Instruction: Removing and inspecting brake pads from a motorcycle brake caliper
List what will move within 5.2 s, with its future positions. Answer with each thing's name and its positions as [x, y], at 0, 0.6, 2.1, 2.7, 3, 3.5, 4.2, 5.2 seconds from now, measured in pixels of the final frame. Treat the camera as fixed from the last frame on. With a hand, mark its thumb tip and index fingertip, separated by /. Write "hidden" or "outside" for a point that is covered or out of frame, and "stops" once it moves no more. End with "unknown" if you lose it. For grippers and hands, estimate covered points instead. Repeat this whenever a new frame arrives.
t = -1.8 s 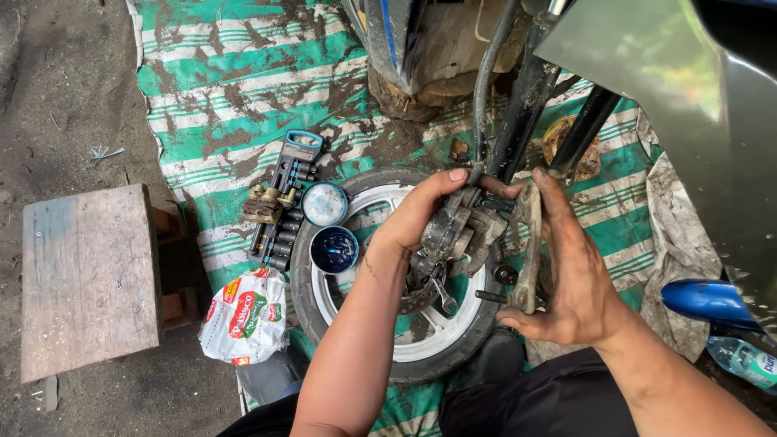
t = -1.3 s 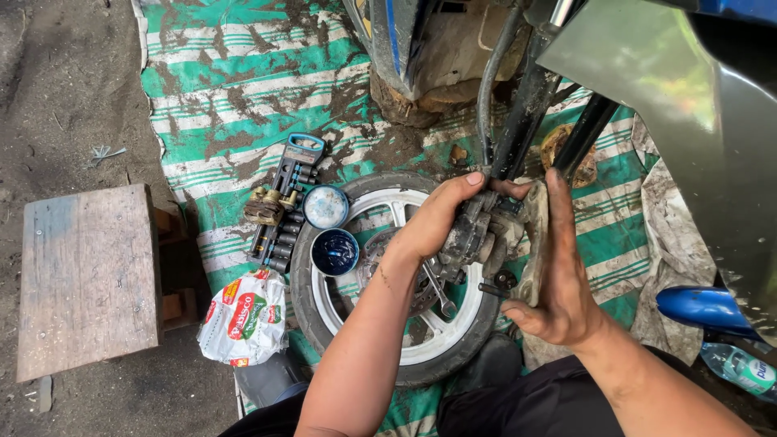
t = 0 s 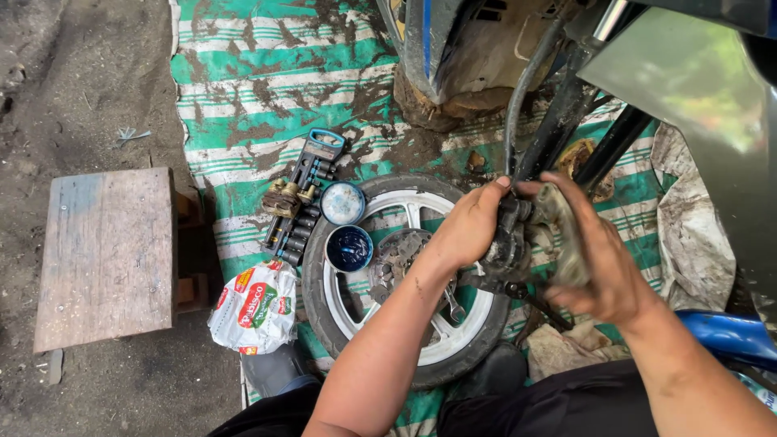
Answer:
dark metal brake caliper with hose: [507, 243] [493, 236] [501, 254] [507, 254] [499, 252] [493, 250] [505, 261] [496, 258]
metal caliper bracket with slide pins: [563, 237] [561, 225] [530, 241] [564, 213] [576, 209] [558, 255] [578, 246] [565, 279]
left hand: [498, 184]/[507, 200] [487, 177]/[504, 192] [504, 191]/[522, 199] [498, 183]/[514, 218] [505, 202]/[513, 215] [500, 196]/[513, 209] [517, 205]/[516, 224] [514, 208]/[510, 227]
right hand: [543, 299]/[544, 176] [621, 171]/[527, 186] [546, 189]/[535, 216] [596, 143]/[560, 193] [609, 131]/[575, 190] [558, 214]/[560, 239] [588, 198]/[573, 224] [566, 239]/[567, 262]

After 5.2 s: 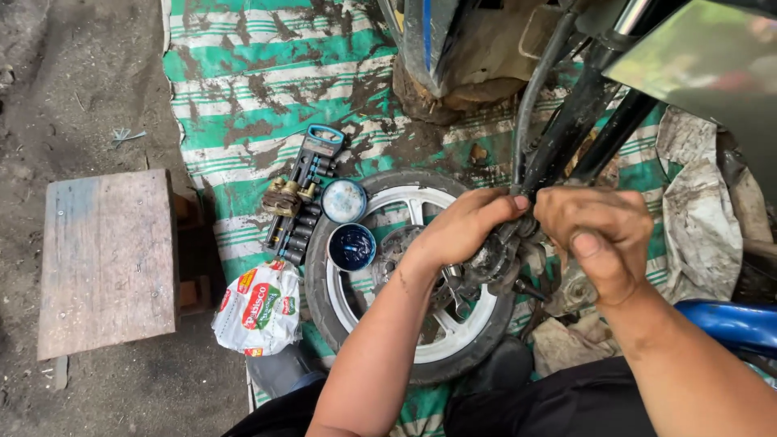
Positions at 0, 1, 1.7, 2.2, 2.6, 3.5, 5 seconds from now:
metal caliper bracket with slide pins: [573, 282] [550, 304] [571, 297] [610, 240] [609, 239] [621, 203] [575, 295]
left hand: [516, 204]/[512, 222] [519, 209]/[505, 227] [525, 205]/[506, 229] [536, 221]/[523, 233] [526, 221]/[517, 234] [531, 223]/[522, 233] [534, 220]/[522, 230]
right hand: [574, 240]/[574, 262] [548, 267]/[566, 284] [577, 259]/[584, 278] [637, 169]/[598, 214] [627, 163]/[600, 215] [628, 132]/[605, 192] [585, 270]/[582, 274]

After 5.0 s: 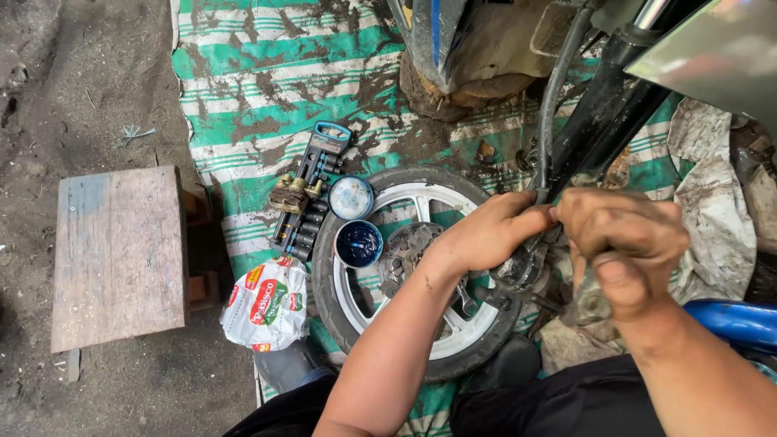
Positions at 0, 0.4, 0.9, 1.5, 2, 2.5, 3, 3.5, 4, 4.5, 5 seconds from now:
dark metal brake caliper with hose: [518, 263] [521, 266] [517, 263] [497, 258] [497, 254] [504, 258] [510, 257] [520, 263] [516, 266] [518, 262] [522, 258]
metal caliper bracket with slide pins: [590, 291] [633, 267] [642, 322] [765, 291] [736, 266] [634, 250] [639, 226] [636, 195] [602, 301] [574, 306] [574, 292]
left hand: [547, 216]/[534, 227] [552, 223]/[529, 238] [544, 211]/[530, 232] [514, 205]/[508, 203] [510, 200]/[510, 220] [527, 205]/[517, 219] [530, 203]/[516, 226] [550, 223]/[534, 229] [541, 212]/[531, 229] [527, 202]/[526, 228] [523, 198]/[532, 222]
right hand: [602, 265]/[596, 271] [622, 231]/[622, 242] [675, 311]/[644, 309] outside/[742, 267] outside/[714, 241] [656, 173]/[626, 224] [671, 149]/[633, 202] [649, 134]/[613, 192] [649, 275]/[598, 282] [585, 295]/[584, 284] [579, 264]/[587, 260]

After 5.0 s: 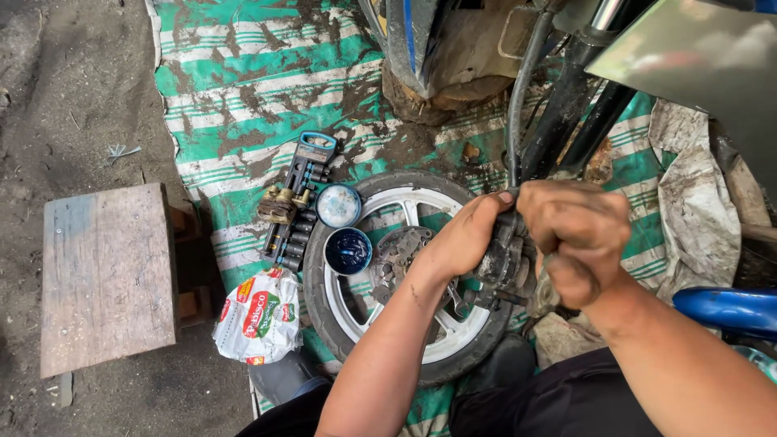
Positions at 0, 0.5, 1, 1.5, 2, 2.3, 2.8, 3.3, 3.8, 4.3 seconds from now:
dark metal brake caliper with hose: [501, 257] [506, 261] [506, 262] [510, 266] [487, 242] [497, 238] [503, 245] stops
metal caliper bracket with slide pins: [544, 289] [609, 238] [582, 301] [568, 318] [663, 300] [581, 322] [562, 315] [562, 310] [554, 307] [539, 294]
left hand: [498, 199]/[509, 222] [517, 216]/[523, 212] [519, 212]/[506, 230] [530, 209]/[519, 233] [483, 182]/[506, 208] [493, 168]/[515, 206] [504, 175]/[531, 207] [507, 176]/[538, 198] stops
right hand: [544, 262]/[556, 257] [648, 157]/[599, 212] [601, 301]/[592, 280] [570, 338]/[584, 300] [734, 256]/[675, 281] [583, 338]/[598, 308] [556, 305]/[578, 293] [562, 304]/[579, 286] [546, 296]/[566, 280] [552, 295]/[559, 278]

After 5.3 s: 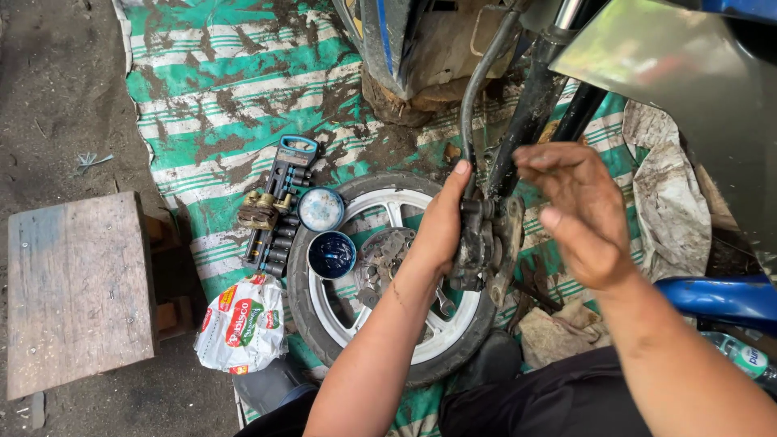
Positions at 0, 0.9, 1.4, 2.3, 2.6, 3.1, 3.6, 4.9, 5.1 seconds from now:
dark metal brake caliper with hose: [476, 243] [484, 248] [478, 244] [494, 235] [479, 225] [504, 237] [518, 217] [520, 194] [529, 208]
metal caliper bracket with slide pins: [507, 249] [507, 253] [502, 248] [519, 235] [492, 230] [477, 236] [488, 222] [484, 205] [496, 216]
left hand: [456, 166]/[489, 197] [472, 175]/[488, 208] [465, 165]/[490, 207] [482, 159]/[476, 197] [511, 263]/[486, 198] [494, 224]/[502, 197] [487, 161]/[511, 173] [480, 139]/[531, 151] [496, 159]/[534, 162]
right hand: [547, 217]/[537, 165] [501, 294]/[508, 206] [493, 282]/[509, 196] [509, 263]/[513, 204] [477, 284]/[493, 200] [507, 288]/[538, 170] [536, 262]/[554, 149] [577, 231]/[571, 152] [580, 241]/[568, 157]

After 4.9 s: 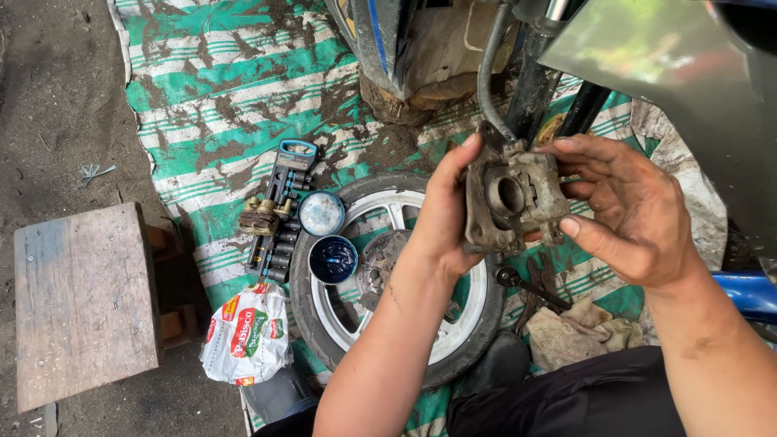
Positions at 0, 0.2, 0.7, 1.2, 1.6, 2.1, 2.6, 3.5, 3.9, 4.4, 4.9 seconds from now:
dark metal brake caliper with hose: [516, 194] [526, 208] [535, 212] [530, 210] [506, 199] [456, 202] [501, 202] [530, 183] [537, 192] stops
metal caliper bracket with slide pins: [480, 206] [493, 217] [515, 212] [518, 208] [493, 193] [472, 193] [497, 191] [510, 179] [522, 183] [529, 183] [523, 187]
left hand: [472, 139]/[526, 149] [489, 159]/[531, 160] [507, 164]/[534, 175] [510, 158]/[540, 172] [491, 143]/[520, 171] [482, 155]/[498, 165] [498, 131]/[524, 162] [503, 110]/[553, 153] [513, 116]/[549, 158] stops
right hand: [575, 230]/[566, 149] [580, 240]/[564, 154] [587, 241]/[565, 157] [588, 237]/[564, 157] [565, 236]/[547, 155] [530, 316]/[515, 287] [507, 270]/[505, 259] [584, 244]/[620, 216] [582, 240]/[620, 213] [586, 239]/[623, 216] [585, 246]/[621, 219]

